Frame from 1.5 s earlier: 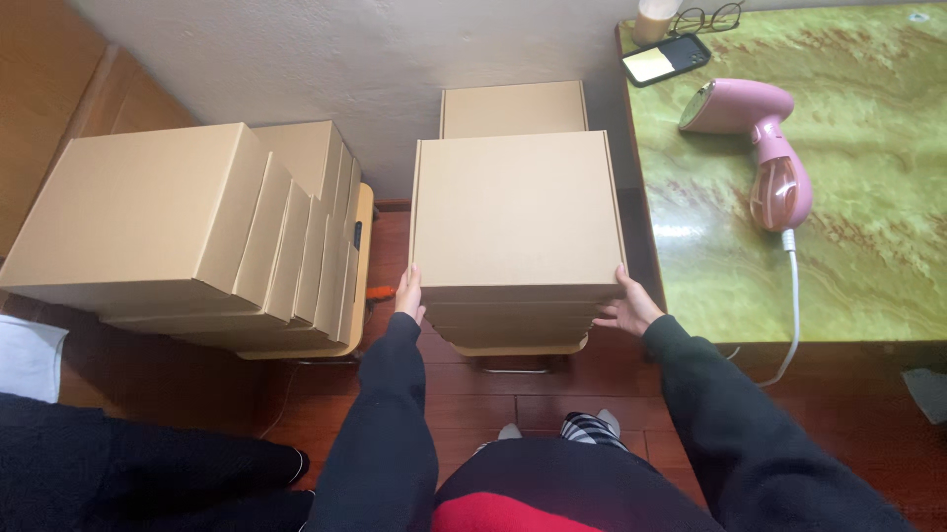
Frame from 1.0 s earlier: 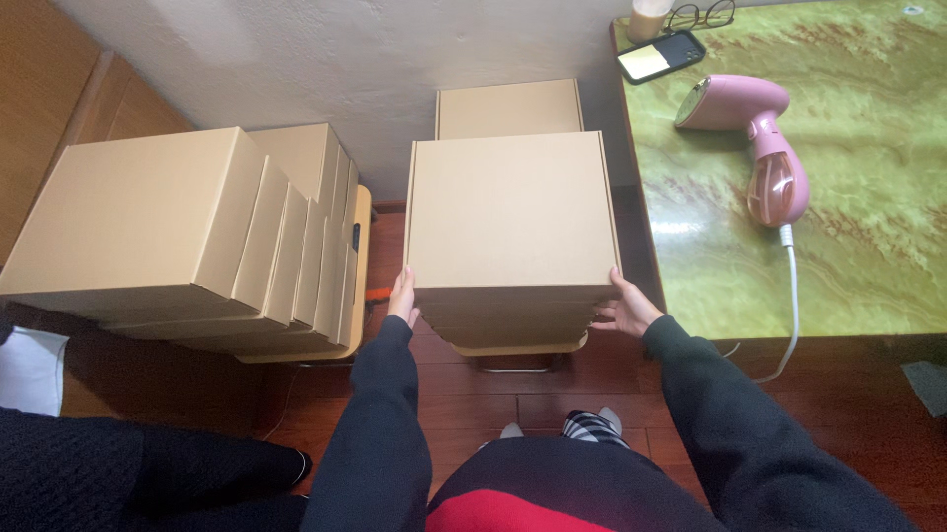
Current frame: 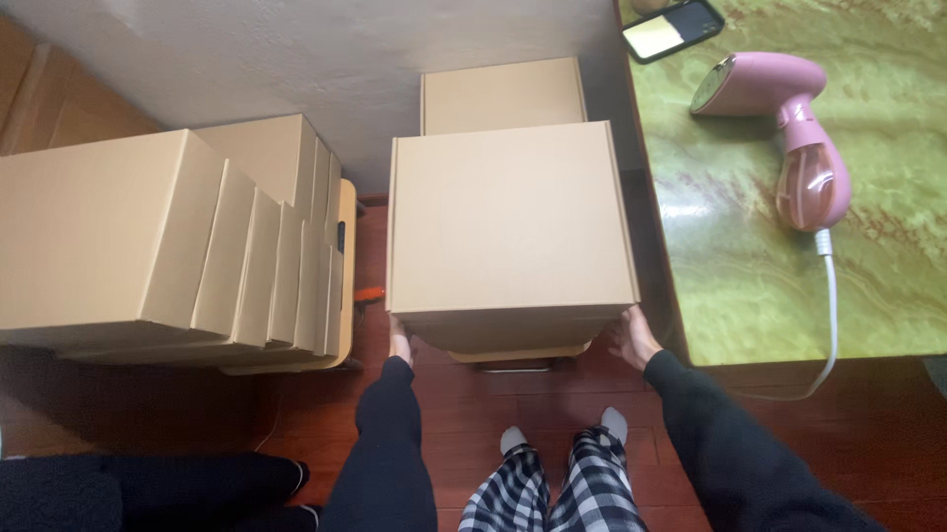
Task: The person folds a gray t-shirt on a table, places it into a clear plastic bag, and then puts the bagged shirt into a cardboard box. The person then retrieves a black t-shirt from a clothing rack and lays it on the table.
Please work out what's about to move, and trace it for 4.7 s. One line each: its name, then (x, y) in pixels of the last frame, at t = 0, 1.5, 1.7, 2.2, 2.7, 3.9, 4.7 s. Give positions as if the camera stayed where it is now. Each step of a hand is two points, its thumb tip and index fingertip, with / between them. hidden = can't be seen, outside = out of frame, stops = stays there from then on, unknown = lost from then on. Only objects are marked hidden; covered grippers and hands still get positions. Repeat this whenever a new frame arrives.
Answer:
left hand: (392, 309)/(395, 319) (233, 396)/(281, 334) outside/(197, 442) outside unknown
right hand: (627, 284)/(617, 307) (723, 183)/(675, 171) (654, 162)/(606, 151) outside outside unknown

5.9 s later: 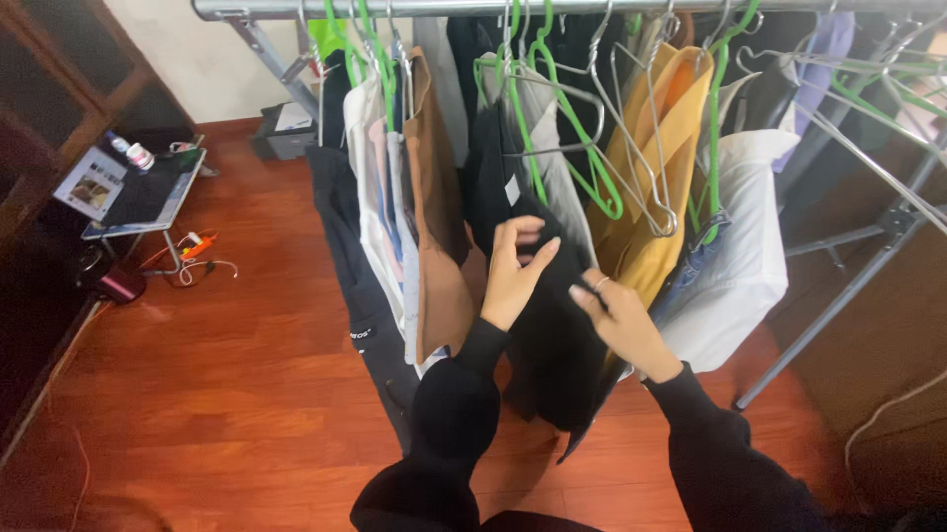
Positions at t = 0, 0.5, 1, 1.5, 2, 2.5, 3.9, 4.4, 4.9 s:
black Supreme t-shirt: (545, 303) (658, 406) (600, 366) (771, 414) outside outside outside outside outside
left hand: (556, 241)/(540, 225) (659, 299)/(676, 282) (593, 311)/(583, 307) (819, 357)/(785, 343) outside outside outside outside outside
right hand: (574, 295)/(579, 292) (661, 309)/(655, 315) (655, 279)/(654, 273) (893, 444)/(918, 477) outside outside outside unknown

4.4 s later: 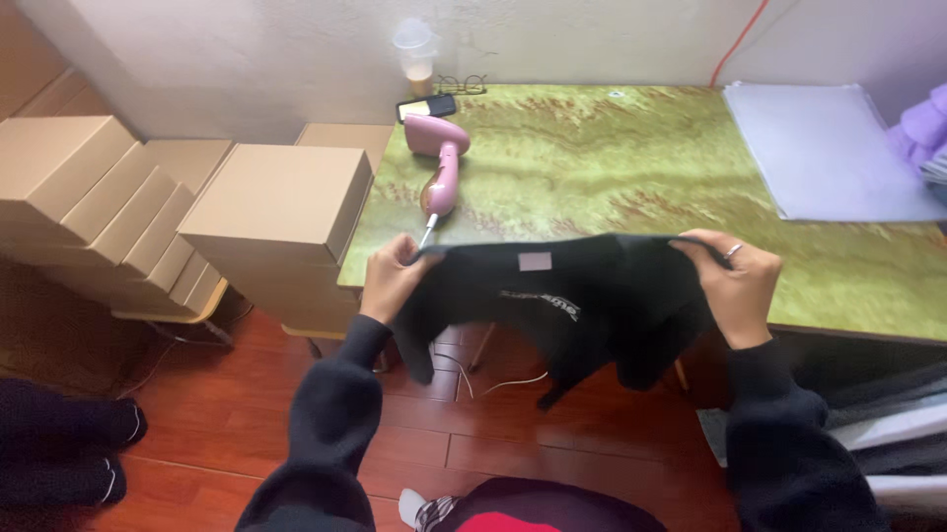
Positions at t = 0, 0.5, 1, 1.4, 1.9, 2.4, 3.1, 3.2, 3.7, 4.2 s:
black Supreme t-shirt: (550, 310) (590, 355) (615, 325) (590, 340) (585, 359) (616, 314) (635, 256) (634, 249) (640, 231) (633, 204)
left hand: (440, 254)/(407, 266) (484, 310)/(463, 312) (503, 243)/(480, 247) (441, 259)/(452, 250) (464, 258)/(447, 260) (498, 229)/(489, 228) (541, 159)/(529, 160) (540, 151)/(532, 151) (548, 129)/(540, 137) (531, 128)/(523, 133)
right hand: (680, 239)/(682, 234) (752, 260)/(760, 257) (789, 288)/(797, 290) (765, 323)/(767, 310) (754, 311)/(769, 330) (821, 296)/(813, 287) (795, 189)/(798, 191) (790, 174)/(791, 178) (780, 144)/(775, 148) (735, 114)/(734, 115)

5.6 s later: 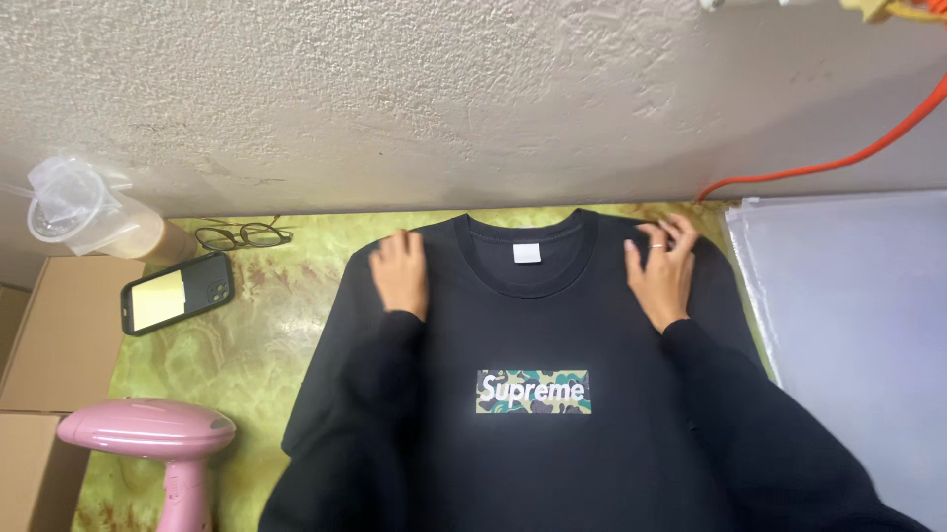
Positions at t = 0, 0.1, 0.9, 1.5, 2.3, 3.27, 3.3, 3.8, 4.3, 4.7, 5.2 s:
black Supreme t-shirt: (533, 384) (535, 385) (519, 411) (533, 413) (552, 409) (536, 396) (536, 393) (536, 383) (537, 386) (540, 400) (543, 412)
left hand: (416, 244)/(415, 241) (467, 263)/(454, 248) (627, 313)/(612, 278) (637, 322)/(625, 287) (643, 326)/(630, 290) (693, 276)/(693, 243) (693, 272)/(693, 239) (697, 265)/(698, 234) (695, 266)/(699, 237) (722, 332)/(723, 304) (725, 401)/(718, 399)
right hand: (629, 246)/(643, 229) (595, 265)/(602, 250) (647, 320)/(670, 288) (825, 331)/(829, 344) (679, 307)/(689, 270) (691, 290)/(704, 256) (692, 288)/(707, 255) (793, 328)/(829, 312) (716, 295)/(735, 262) (771, 329)/(793, 297) (773, 330)/(789, 298)

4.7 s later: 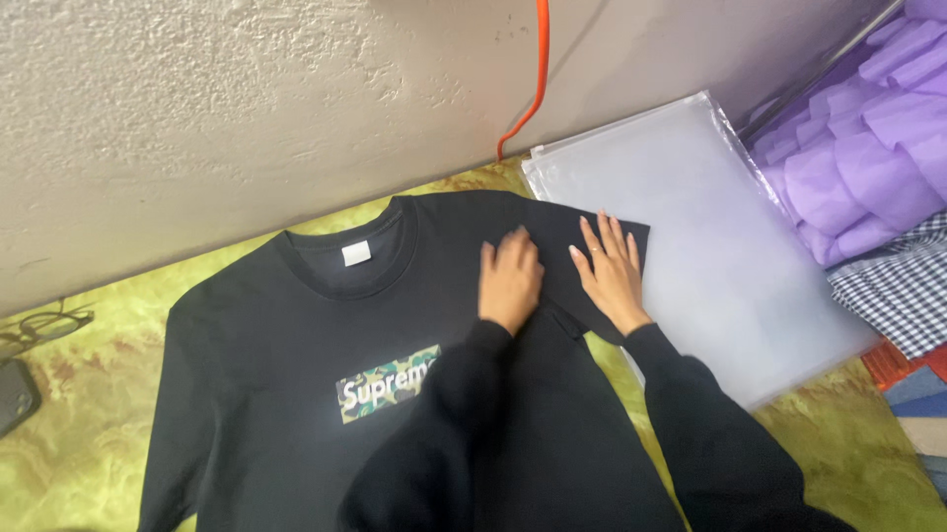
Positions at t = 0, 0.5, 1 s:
black Supreme t-shirt: (402, 384) (409, 395) (412, 404)
left hand: (540, 267)/(533, 243) (557, 326)/(551, 326) (574, 338)/(563, 346)

